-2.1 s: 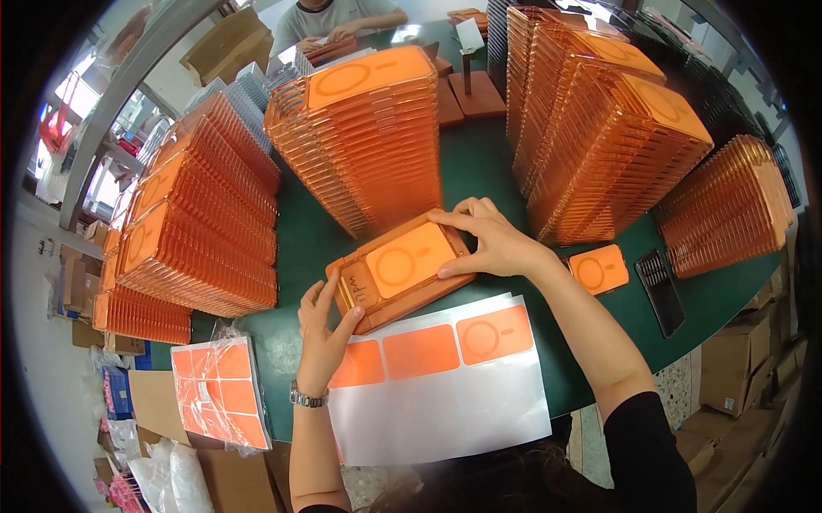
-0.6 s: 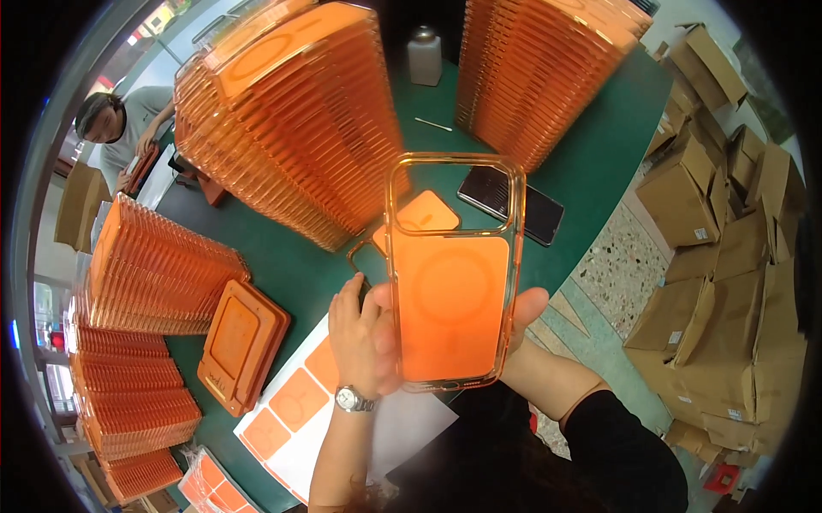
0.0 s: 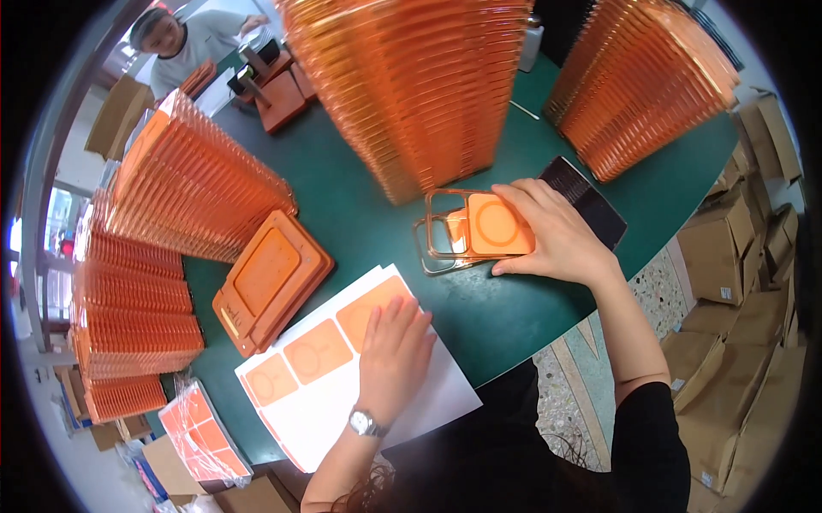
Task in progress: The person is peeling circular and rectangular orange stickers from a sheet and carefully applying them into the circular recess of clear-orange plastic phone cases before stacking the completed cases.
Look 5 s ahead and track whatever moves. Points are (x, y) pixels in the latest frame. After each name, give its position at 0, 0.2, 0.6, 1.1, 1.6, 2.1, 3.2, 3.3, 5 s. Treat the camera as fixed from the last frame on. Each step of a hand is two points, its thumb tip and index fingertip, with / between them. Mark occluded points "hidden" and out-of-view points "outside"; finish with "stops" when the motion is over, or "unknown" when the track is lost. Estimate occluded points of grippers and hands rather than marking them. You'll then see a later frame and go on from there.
clear-orange phone case: (480, 224) (464, 232) (483, 231) (481, 228) (509, 219) stops
clear-orange phone case: hidden hidden hidden hidden hidden hidden (159, 136) (159, 138) (267, 277)
rectangular orange sticker: (372, 310) (372, 310) (372, 310) (372, 310) (373, 316) (343, 316) (252, 288) (250, 288) hidden
left hand: (427, 336)/(424, 316) (418, 370)/(415, 352) (445, 356)/(443, 330) (423, 394)/(418, 374) (435, 401)/(425, 376) (434, 398)/(423, 374) (116, 219)/(109, 200) (115, 219)/(108, 200) (252, 330)/(223, 302)
right hand: (498, 271)/(499, 182) (488, 272)/(472, 195) (498, 270)/(482, 198) (477, 284)/(455, 230) (416, 337)/(406, 322) (386, 312)/(381, 305) (260, 259)/(253, 252) (263, 257)/(256, 251) (297, 262)/(287, 209)

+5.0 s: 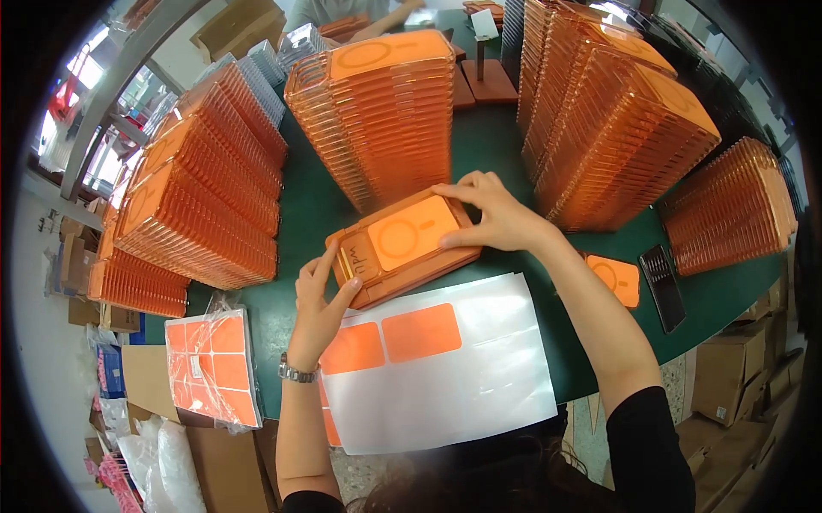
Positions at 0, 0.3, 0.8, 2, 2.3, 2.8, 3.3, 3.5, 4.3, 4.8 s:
clear-orange phone case: (399, 239) (406, 236) (542, 265) (610, 280) stops
clear-orange phone case: (375, 56) (375, 56) (375, 56) (375, 56) (375, 56) (375, 56) (375, 56) (374, 54) (308, 177) (390, 229)
rectangular orange sticker: (420, 332) (420, 332) (420, 332) (427, 332) (425, 329) (405, 229) (402, 240) (401, 242) (416, 229) hidden
left hand: (357, 282)/(334, 241) (369, 283)/(341, 229) (409, 365)/(382, 301) (470, 412)/(466, 388) (473, 412)/(468, 386) (412, 386)/(418, 364) (306, 96)/(299, 73) (301, 95)/(300, 83) (232, 265)/(238, 251) (349, 279)/(344, 271)
right hand: (444, 239)/(445, 188) (442, 257)/(434, 191) (540, 307)/(553, 217) (444, 360)/(441, 349) (445, 361)/(439, 350) (408, 203)/(410, 197) (403, 210)/(396, 203) (399, 214)/(393, 206) (369, 280)/(350, 267) (478, 206)/(475, 197)

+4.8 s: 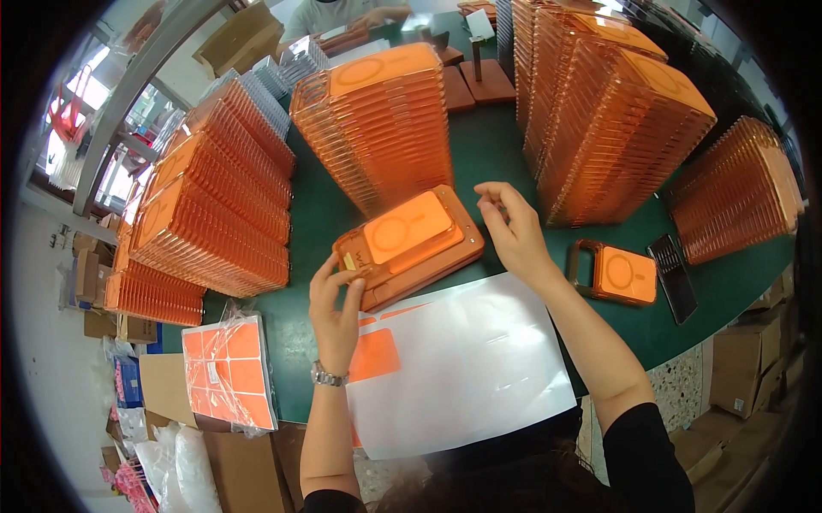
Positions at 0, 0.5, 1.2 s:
left hand: (359, 282)/(354, 275) (356, 284)/(334, 258) (364, 289)/(339, 251)
right hand: (481, 206)/(477, 197) (442, 196)/(455, 211) (451, 251)/(442, 194)

